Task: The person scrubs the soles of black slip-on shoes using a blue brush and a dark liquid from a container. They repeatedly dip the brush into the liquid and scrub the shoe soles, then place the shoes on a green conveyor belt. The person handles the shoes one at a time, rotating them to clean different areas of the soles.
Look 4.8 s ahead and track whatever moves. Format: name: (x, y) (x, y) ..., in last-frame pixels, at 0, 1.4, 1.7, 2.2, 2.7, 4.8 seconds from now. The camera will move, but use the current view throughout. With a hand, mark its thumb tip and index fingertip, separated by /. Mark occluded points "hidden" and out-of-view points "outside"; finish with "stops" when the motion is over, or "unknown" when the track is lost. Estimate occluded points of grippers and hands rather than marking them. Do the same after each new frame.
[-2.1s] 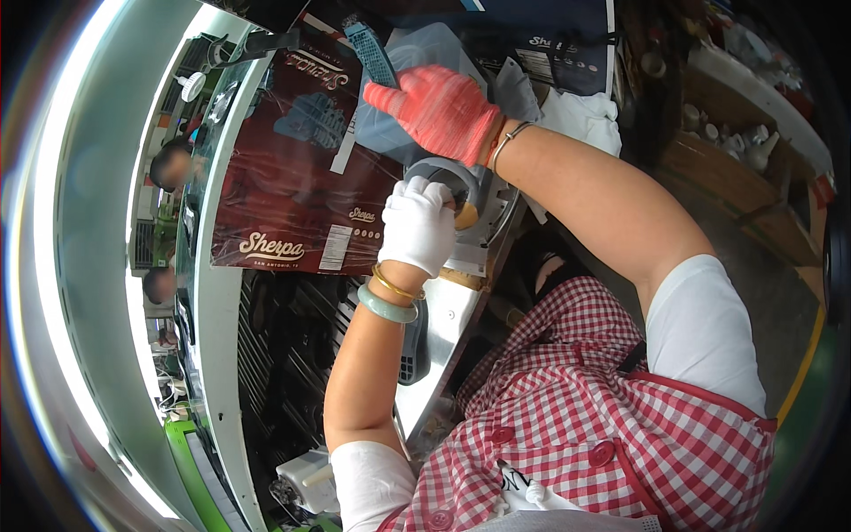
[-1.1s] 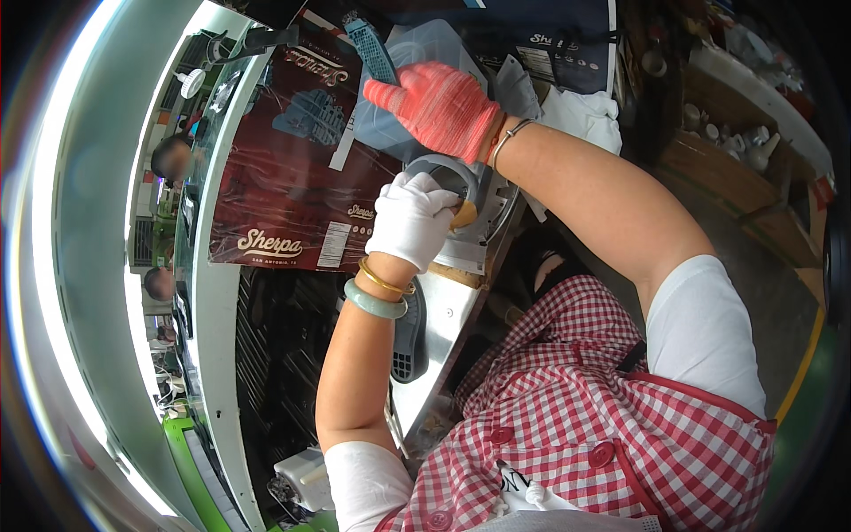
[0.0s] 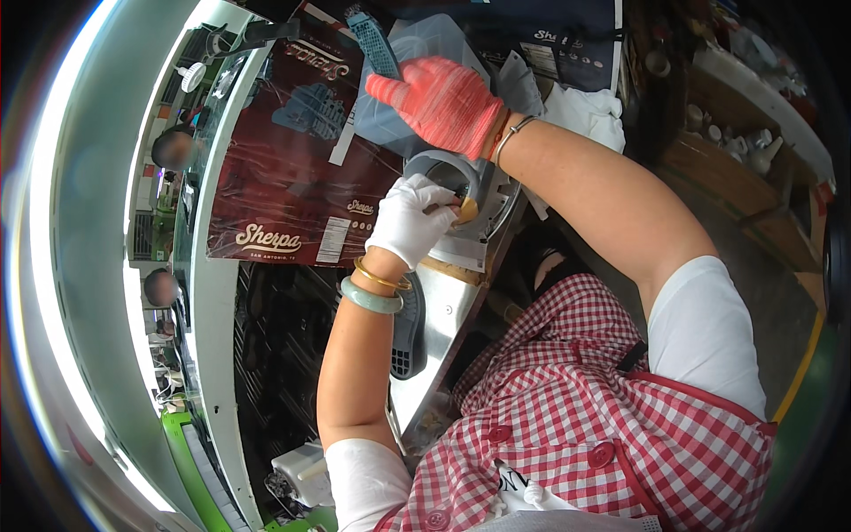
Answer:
blue brush: (375, 47) (375, 48) (382, 46) (395, 42) (393, 32) (378, 8)
left hand: (449, 216)/(451, 201) (391, 195)/(390, 192) (358, 259)/(356, 252) (355, 385)/(356, 381) (357, 407)/(353, 400) (399, 414)/(388, 410)
right hand: (402, 100)/(369, 84) (403, 101)/(371, 83) (404, 96)/(377, 83) (408, 77)/(381, 69) (413, 76)/(385, 70) (402, 48)/(382, 35)

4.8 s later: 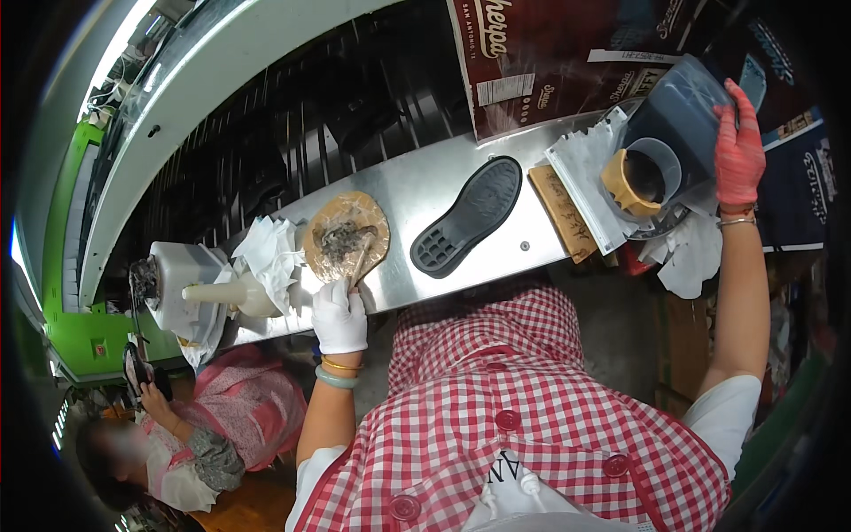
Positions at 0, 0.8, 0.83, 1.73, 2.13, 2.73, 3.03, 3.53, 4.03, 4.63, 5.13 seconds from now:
long metal tweezers: (359, 266) (602, 178) (608, 176) (596, 202) (612, 206) (621, 171) (613, 155) (621, 130) (636, 107) (429, 131) (326, 245)
left hand: (351, 293)/(345, 280) (568, 190)/(586, 177) (581, 189)/(596, 177) (626, 219)/(629, 211) (631, 223)/(633, 214) (632, 192)/(639, 178) (614, 169)/(625, 152) (597, 147)/(619, 132) (589, 119)/(630, 105) (397, 164)/(404, 146) (323, 270)/(320, 256)

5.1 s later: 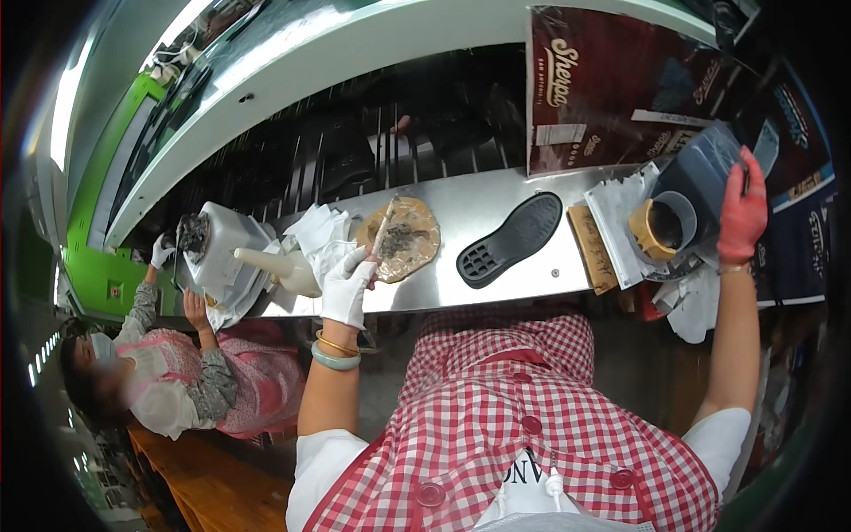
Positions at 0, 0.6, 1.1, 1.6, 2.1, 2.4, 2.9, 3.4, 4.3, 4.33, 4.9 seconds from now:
blue brush: (765, 149) (485, 202) (451, 209) (458, 216) (480, 218) (477, 216) (471, 215) (460, 221) (457, 228) (459, 227) (450, 239)
long metal tweezers: (379, 239) (419, 277) (431, 253) (433, 258) (454, 254) (448, 252) (440, 254) (431, 259) stops
left hand: (372, 260)/(371, 248) (410, 275)/(417, 258) (404, 242)/(406, 230) (407, 254)/(409, 239) (385, 258)/(387, 248) (383, 250)/(383, 242) (421, 254)/(421, 248) (407, 251)/(408, 246) (402, 252)/(403, 246) stops
right hand: (737, 166)/(741, 149) (457, 262)/(453, 241) (434, 260)/(432, 250) (436, 270)/(438, 256) (455, 268)/(460, 260) (448, 269)/(456, 257) (440, 266)/(449, 253) (434, 271)/(442, 262) (436, 268)/(440, 268) (436, 268)/(441, 267) (438, 273)/(437, 279)

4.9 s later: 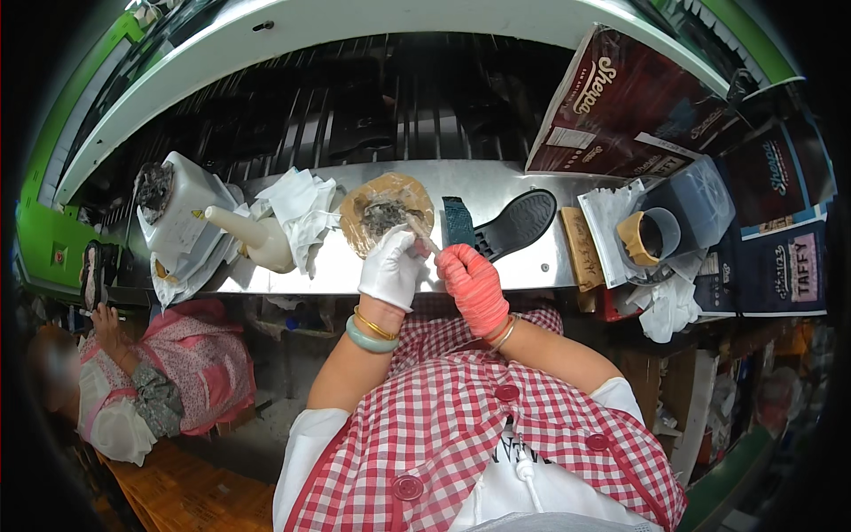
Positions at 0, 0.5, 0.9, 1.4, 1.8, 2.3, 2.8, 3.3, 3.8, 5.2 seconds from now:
blue brush: (459, 223) (459, 227) (466, 222) (473, 222) (469, 209) (467, 206) (423, 198) (407, 208) (415, 204) (424, 232)
long metal tweezers: (435, 247) (437, 249) (446, 241) (446, 243) (439, 236) (439, 235) (417, 232) (425, 233) (433, 234) (444, 250)
left hand: (406, 235)/(413, 226) (412, 252)/(416, 247) (386, 234)/(382, 229) (368, 218)/(372, 209) (367, 210)/(365, 203) (371, 223)/(370, 218) (362, 246)/(367, 229) (368, 242)/(371, 228) (369, 248)/(373, 226) (395, 261)/(395, 255)
right hand: (443, 258)/(439, 263) (445, 259)/(441, 264) (454, 254)/(444, 262) (450, 257)/(448, 260) (442, 250)/(447, 239) (442, 249)/(447, 235) (427, 246)/(421, 224) (435, 246)/(425, 230) (443, 245)/(430, 226) (453, 265)/(445, 252)

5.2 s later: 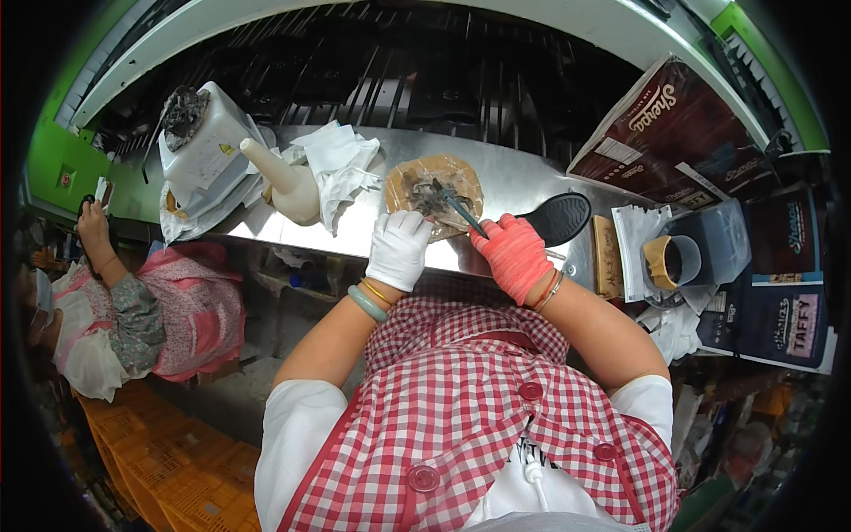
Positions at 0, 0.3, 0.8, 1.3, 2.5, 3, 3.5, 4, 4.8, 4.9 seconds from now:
blue brush: (461, 210) (456, 208) (510, 189) (516, 173) (585, 225) (637, 253) (718, 279) (688, 270) stops
black shoe sole: (547, 223) (547, 223) (547, 223) (547, 223) (547, 223) (551, 227) (551, 224) (557, 198) (602, 243) (601, 243)
long metal tweezers: (476, 233) (484, 235) (502, 223) (486, 195) (435, 190) (427, 196) stops
left hand: (425, 234)/(427, 228) (426, 235)/(428, 227) (432, 253)/(428, 235) (414, 217)/(410, 213) (395, 229)/(406, 209) (498, 255)/(507, 235) (518, 253)/(524, 227) (533, 235)/(527, 192) (576, 235)/(589, 221) (576, 237)/(588, 222)
right hand: (484, 249)/(478, 234) (483, 245)/(483, 236) (518, 237)/(511, 223) (485, 218)/(489, 190) (541, 266)/(558, 237) (620, 301)/(636, 270) (714, 309)/(725, 289) (699, 271)/(699, 263) stops

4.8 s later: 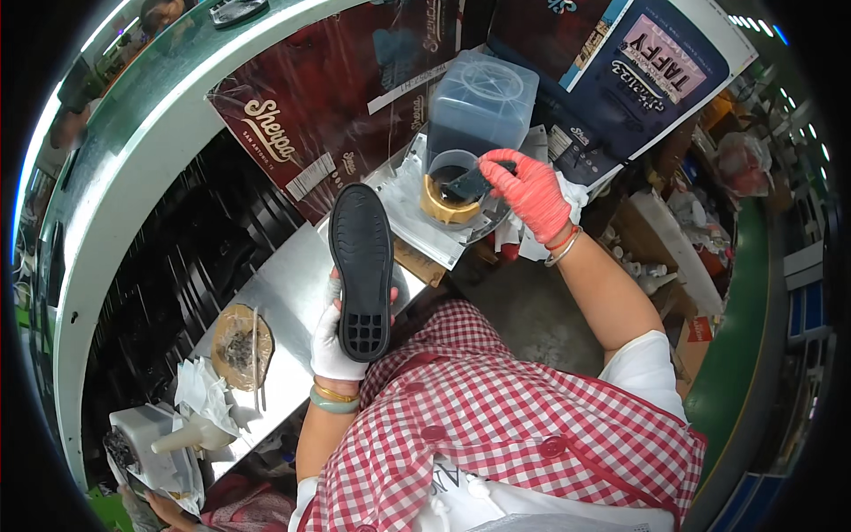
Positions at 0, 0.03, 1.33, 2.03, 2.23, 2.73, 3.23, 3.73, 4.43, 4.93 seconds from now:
blue brush: (476, 181) (475, 183) (366, 266) (362, 313) (363, 324) (357, 338) (337, 359) (325, 377) (384, 317) (478, 183)
black shoe sole: (362, 273) (361, 273) (327, 292) (321, 283) (323, 282) (345, 295) (352, 349) (356, 363) (352, 345) (325, 309)
left hand: (331, 299)/(341, 263) (333, 301)/(342, 265) (281, 320)/(341, 281) (279, 309)/(323, 264) (283, 308)/(324, 264) (293, 300)/(346, 269) (300, 298)/(367, 295) (303, 308)/(374, 306) (297, 313)/(359, 320) (290, 341)/(326, 317)
right hand: (486, 165)/(482, 162) (486, 165)/(482, 161) (384, 235)/(376, 236) (373, 289)/(367, 288) (373, 303)/(367, 298) (364, 317)/(355, 310) (324, 338)/(329, 337) (314, 369)/(312, 362) (398, 299)/(387, 296) (492, 164)/(486, 161)

